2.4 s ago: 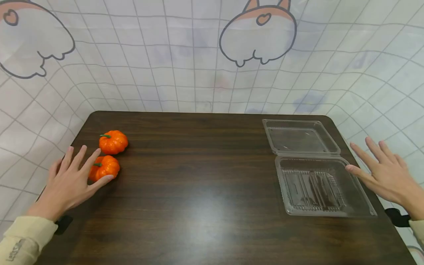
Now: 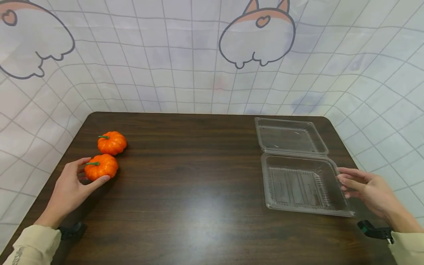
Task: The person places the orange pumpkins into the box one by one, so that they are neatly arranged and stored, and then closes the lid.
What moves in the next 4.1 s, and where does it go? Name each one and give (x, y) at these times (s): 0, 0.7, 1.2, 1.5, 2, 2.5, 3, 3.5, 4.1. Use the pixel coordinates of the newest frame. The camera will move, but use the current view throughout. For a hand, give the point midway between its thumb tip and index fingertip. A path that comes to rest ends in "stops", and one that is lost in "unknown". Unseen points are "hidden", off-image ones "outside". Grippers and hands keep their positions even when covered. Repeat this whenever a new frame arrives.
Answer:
orange pumpkin: (102, 168) (112, 161) (128, 155) (136, 154) (158, 148) (177, 151) (196, 153) (212, 157) (228, 171)
clear plastic clamshell box: (298, 169) (282, 168) (273, 169) (266, 170) (254, 168) (244, 169) (234, 169) (226, 170) (220, 170)
left hand: (103, 166) (113, 159) (129, 155) (137, 153) (158, 149) (176, 151) (194, 153) (211, 157) (228, 169)
right hand: (334, 173) (317, 172) (307, 171) (299, 171) (287, 170) (276, 170) (267, 170) (260, 170) (256, 170)

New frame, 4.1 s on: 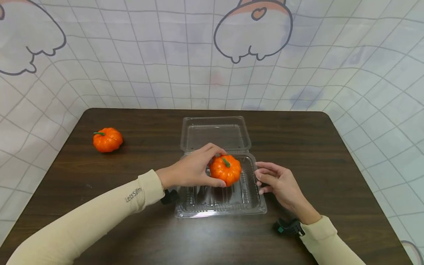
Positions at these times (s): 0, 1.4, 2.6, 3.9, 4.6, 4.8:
orange pumpkin: (226, 170) (236, 185) stops
left hand: (225, 168) (235, 179) (188, 139) (98, 124) (98, 135) (102, 138)

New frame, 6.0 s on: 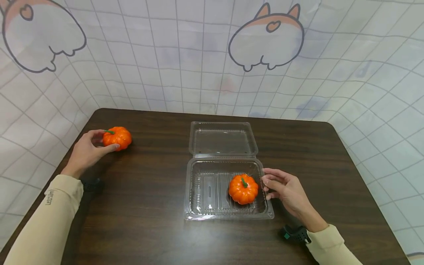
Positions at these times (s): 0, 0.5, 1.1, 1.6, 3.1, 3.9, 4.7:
orange pumpkin: (117, 138) (123, 138) (140, 139) (160, 142) (210, 178) (219, 186) (217, 187)
left hand: (116, 138) (121, 138) (136, 139) (156, 142) (206, 174) (217, 181) (214, 178)

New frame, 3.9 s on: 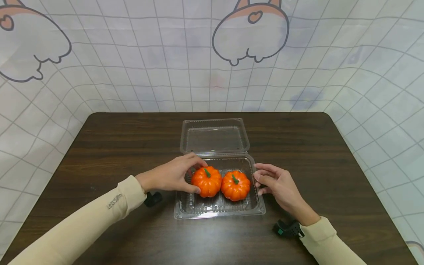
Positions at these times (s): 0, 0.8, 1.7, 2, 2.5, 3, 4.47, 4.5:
left hand: (204, 177) (201, 174) (179, 133) (178, 133) (180, 134) (184, 132) (186, 126) (186, 126)

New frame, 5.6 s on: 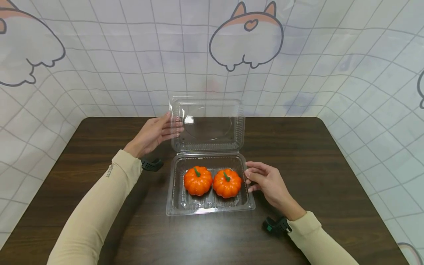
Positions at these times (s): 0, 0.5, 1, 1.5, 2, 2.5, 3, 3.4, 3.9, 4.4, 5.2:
clear plastic clamshell box: (209, 163) (209, 163) (209, 163) (208, 166) (208, 171) (208, 177) stops
left hand: (177, 117) (174, 115) (174, 115) (179, 117) (183, 133) (183, 150) (183, 162) (183, 171) (184, 179) (185, 184) (188, 183)
right hand: (243, 167) (243, 168) (242, 168) (241, 167) (246, 163) (258, 157) (254, 164) (252, 173) (247, 184) (245, 193) (245, 201)

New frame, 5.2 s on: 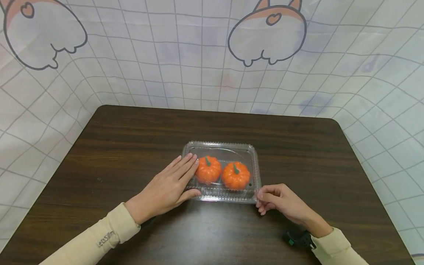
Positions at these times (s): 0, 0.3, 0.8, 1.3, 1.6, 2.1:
left hand: (199, 175) (196, 173) (177, 170) (179, 190) (180, 194) (181, 195)

